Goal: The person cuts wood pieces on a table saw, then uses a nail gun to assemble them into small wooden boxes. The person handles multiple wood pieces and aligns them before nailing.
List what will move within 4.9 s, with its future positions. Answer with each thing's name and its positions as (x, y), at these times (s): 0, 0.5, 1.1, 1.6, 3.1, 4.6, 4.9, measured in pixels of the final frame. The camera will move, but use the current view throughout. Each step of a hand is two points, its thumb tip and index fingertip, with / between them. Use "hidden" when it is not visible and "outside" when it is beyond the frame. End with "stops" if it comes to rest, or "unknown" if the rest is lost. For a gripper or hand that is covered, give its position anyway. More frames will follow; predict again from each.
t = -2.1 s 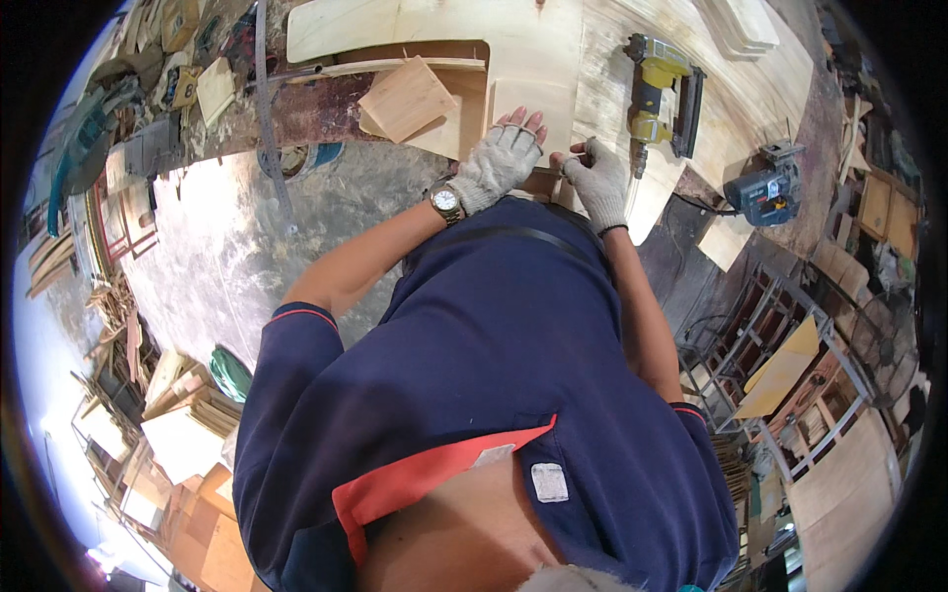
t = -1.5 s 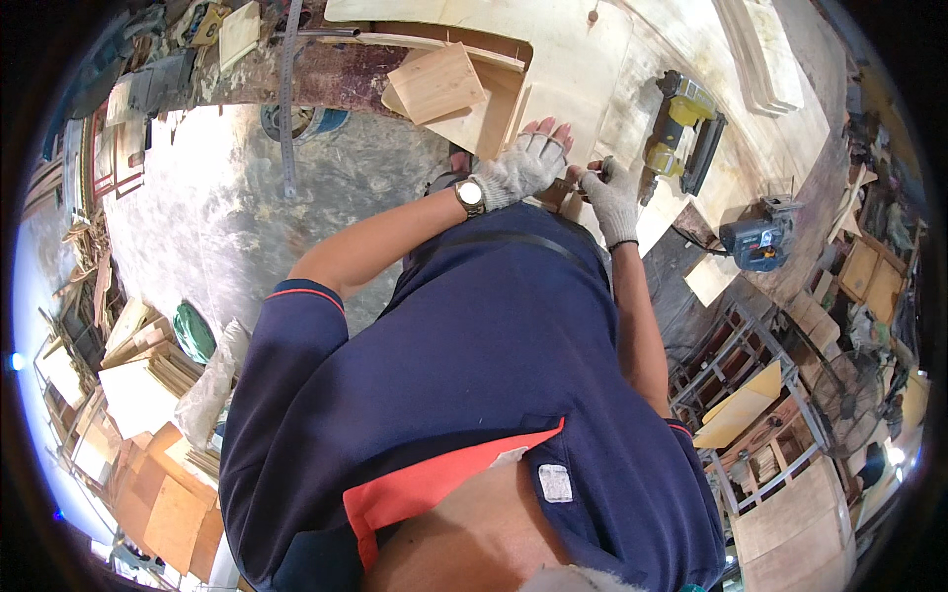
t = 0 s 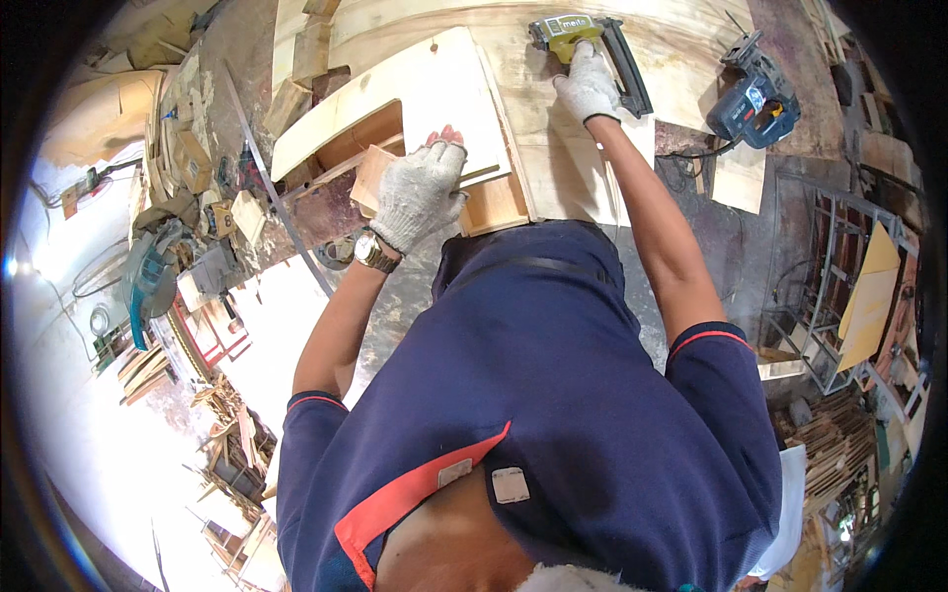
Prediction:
L-shaped plywood panel: (430, 89) (410, 79) (402, 66) (386, 62) (385, 59) outside (451, 131)
yellow-green nail gun: (588, 52) (609, 110) (472, 145) (455, 138) (403, 160) (617, 113) (617, 113)
left hand: (455, 189)/(456, 139) (415, 129)/(425, 87) (420, 95)/(436, 61) (417, 92)/(406, 74) (438, 105)/(410, 102) unknown
right hand: (555, 73)/(581, 48) (606, 94)/(599, 88) (530, 135)/(506, 121) (518, 132)/(498, 123) (462, 165)/(441, 160) (212, 267)/(147, 43) (329, 187)/(388, 138)

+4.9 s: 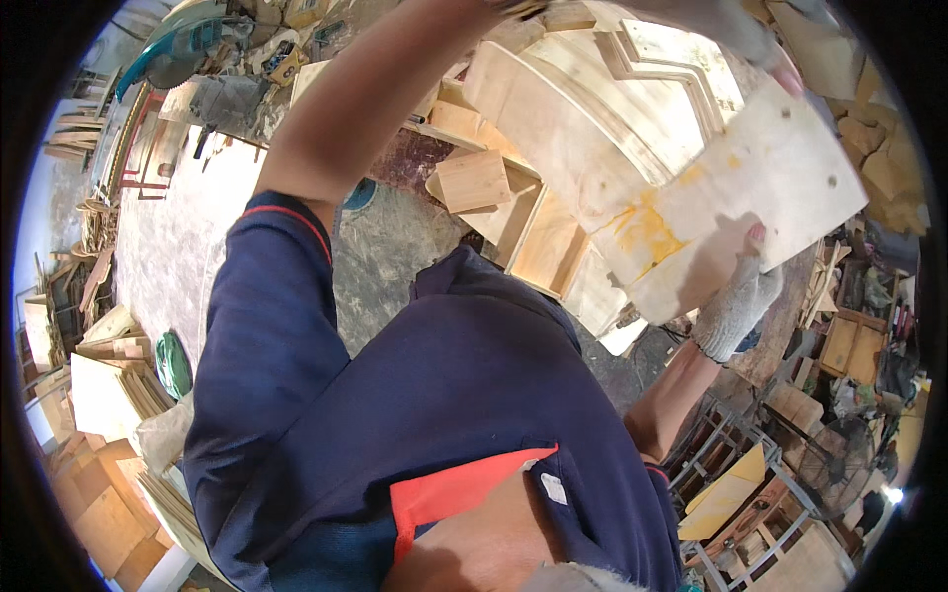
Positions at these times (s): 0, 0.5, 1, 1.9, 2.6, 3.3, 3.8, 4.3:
L-shaped plywood panel: (644, 207) (606, 229) (578, 234) (501, 192) (581, 139) (550, 131) stops
claw hammer: (378, 107) (378, 107) (361, 92) (362, 71) (362, 71) (362, 71) (331, 99) (372, 98)
left hand: (761, 56)/(780, 13) (403, 89)/(389, 103) (373, 103)/(366, 103) (381, 62)/(393, 47) (424, 51)/(452, 55) (429, 129)/(418, 131) (381, 129)/(357, 123) (372, 150)/(370, 149)
right hand: (758, 232)/(746, 228) (707, 251)/(695, 241) (670, 230)/(656, 223) (584, 187)/(568, 185) (608, 205)/(594, 208) (608, 228)/(613, 227) (569, 239)/(586, 245) (574, 199)/(588, 196)

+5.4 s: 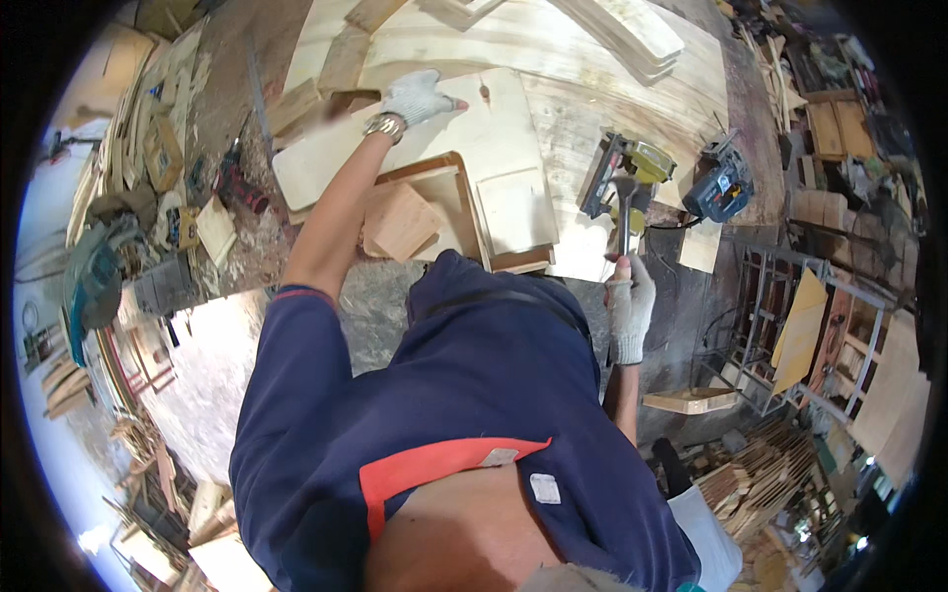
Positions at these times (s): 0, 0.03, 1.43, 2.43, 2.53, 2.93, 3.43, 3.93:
L-shaped plywood panel: (467, 126) (472, 120) (517, 12) (474, 17) (473, 18) (451, 87) (474, 94) (479, 43)
claw hammer: (624, 244) (629, 246) (698, 139) (683, 136) (687, 139) (691, 153) (715, 192) (682, 171)
left hand: (466, 106)/(435, 87) (469, 102)/(436, 83) (702, 40)/(700, 23) (695, 49)/(679, 28) (697, 49)/(680, 30) (729, 81)/(706, 68) (708, 112)/(706, 99) (718, 86)/(701, 70)
right hand: (619, 254)/(607, 257) (622, 259)/(611, 262) (657, 145)/(655, 142) (645, 149)/(639, 152) (648, 152)/(641, 155) (657, 153)/(649, 161) (680, 199)/(670, 210) (638, 173)/(632, 179)

